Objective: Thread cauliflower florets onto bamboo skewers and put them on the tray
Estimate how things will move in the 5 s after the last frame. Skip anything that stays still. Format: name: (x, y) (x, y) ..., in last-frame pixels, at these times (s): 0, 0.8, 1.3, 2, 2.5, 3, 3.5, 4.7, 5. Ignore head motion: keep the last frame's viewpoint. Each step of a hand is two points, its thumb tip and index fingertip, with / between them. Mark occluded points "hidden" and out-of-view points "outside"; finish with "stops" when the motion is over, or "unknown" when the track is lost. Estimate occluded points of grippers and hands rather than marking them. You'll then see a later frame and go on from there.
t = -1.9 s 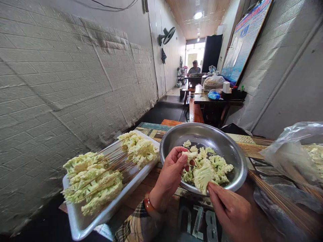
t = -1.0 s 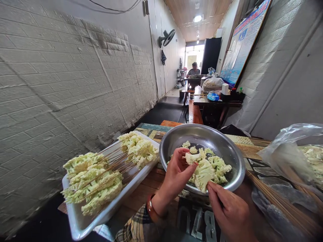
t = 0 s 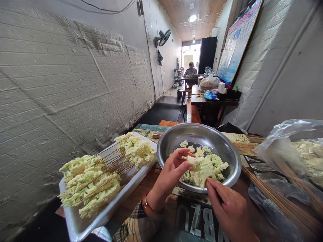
bamboo skewer with cauliflower: (203, 173) (198, 173) (199, 171) (226, 158) (224, 160) (225, 161) (223, 160) (203, 171) (202, 171)
cauliflower floret: (194, 161) (192, 162) (194, 162) (223, 150) (223, 151) (223, 151) (222, 151) hidden hidden
small cauliflower floret: hidden hidden hidden hidden hidden hidden (198, 159) (184, 154) (185, 154)
left hand: (192, 164)/(191, 152) (190, 161)/(190, 160) (193, 162)/(192, 162) (191, 153)/(192, 153) (196, 161)/(197, 161) (192, 164)/(194, 163) (203, 156)/(199, 148) (186, 158)/(184, 146) (187, 158)/(182, 152)
right hand: (210, 186)/(204, 182) (206, 188)/(200, 184) (207, 187)/(198, 182) (231, 173)/(222, 169) (234, 174)/(222, 171) (234, 174)/(222, 171) (233, 175)/(220, 172) (210, 188)/(204, 185) (209, 188)/(204, 185)

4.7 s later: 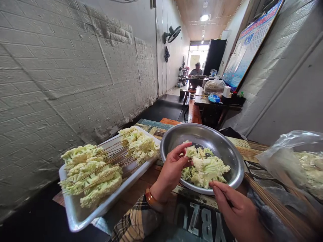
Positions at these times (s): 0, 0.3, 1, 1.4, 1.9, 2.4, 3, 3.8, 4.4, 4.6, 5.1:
bamboo skewer with cauliflower: (207, 171) (206, 171) (202, 174) (204, 173) (201, 174) stops
left hand: (193, 157)/(191, 145) (194, 157)/(188, 151) (187, 153)/(185, 147) (192, 156)/(191, 148) (188, 153)/(185, 145) (189, 153)/(187, 153) (190, 155)/(190, 154) (185, 152)/(183, 155) stops
right hand: (213, 189)/(207, 185) (213, 189)/(207, 186) (210, 191)/(204, 188) (212, 189)/(205, 186) (211, 192)/(205, 188) (211, 190)/(205, 187) (210, 190)/(205, 187) (208, 192)/(202, 189) stops

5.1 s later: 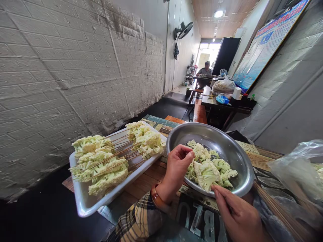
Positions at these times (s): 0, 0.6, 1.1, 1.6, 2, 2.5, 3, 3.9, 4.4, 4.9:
left hand: (195, 153)/(193, 154) (199, 157)/(197, 159) (198, 157)/(197, 163) (196, 157)/(195, 164) (195, 156)/(194, 163) (195, 155)/(192, 162) (195, 158)/(193, 165) (197, 161)/(193, 168) (196, 159)/(194, 166) (197, 157)/(197, 156)

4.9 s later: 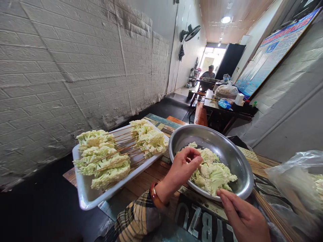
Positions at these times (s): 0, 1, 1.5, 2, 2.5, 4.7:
bamboo skewer with cauliflower: (215, 178) (210, 179) (210, 176) (214, 175) (207, 174) hidden
left hand: (201, 158)/(201, 157) (205, 156)/(209, 163) (207, 158)/(211, 166) (197, 150)/(204, 152) (202, 155)/(203, 160) (226, 182)/(225, 180)
right hand: (220, 200)/(214, 194) (217, 198)/(209, 192) (216, 197)/(210, 191) (217, 196)/(211, 191) (213, 196)/(207, 189) unknown

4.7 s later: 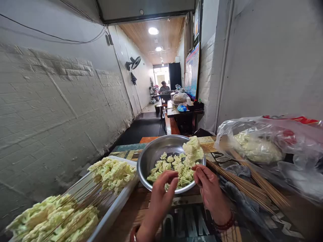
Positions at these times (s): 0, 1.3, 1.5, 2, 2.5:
bamboo skewer with cauliflower: hidden (186, 166) (187, 166) (164, 172) (115, 194)
small cauliflower floret: hidden (187, 151) (190, 152) (169, 159) hidden
left hand: (177, 178)/(180, 177) (193, 206)/(193, 216) (191, 207)/(192, 216) (160, 213)/(160, 224) outside

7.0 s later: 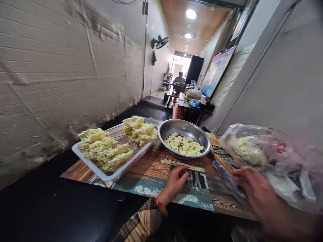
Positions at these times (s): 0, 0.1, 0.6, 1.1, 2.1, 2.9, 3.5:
bare bamboo skewer: hidden (224, 162) (212, 163) (193, 176) (202, 149) stops
left hand: (188, 174)/(189, 170) (189, 174)/(190, 172) (188, 181)/(187, 187) (188, 170)/(188, 174) (182, 139)/(181, 139) (193, 132)/(189, 132) (190, 141)/(190, 137)

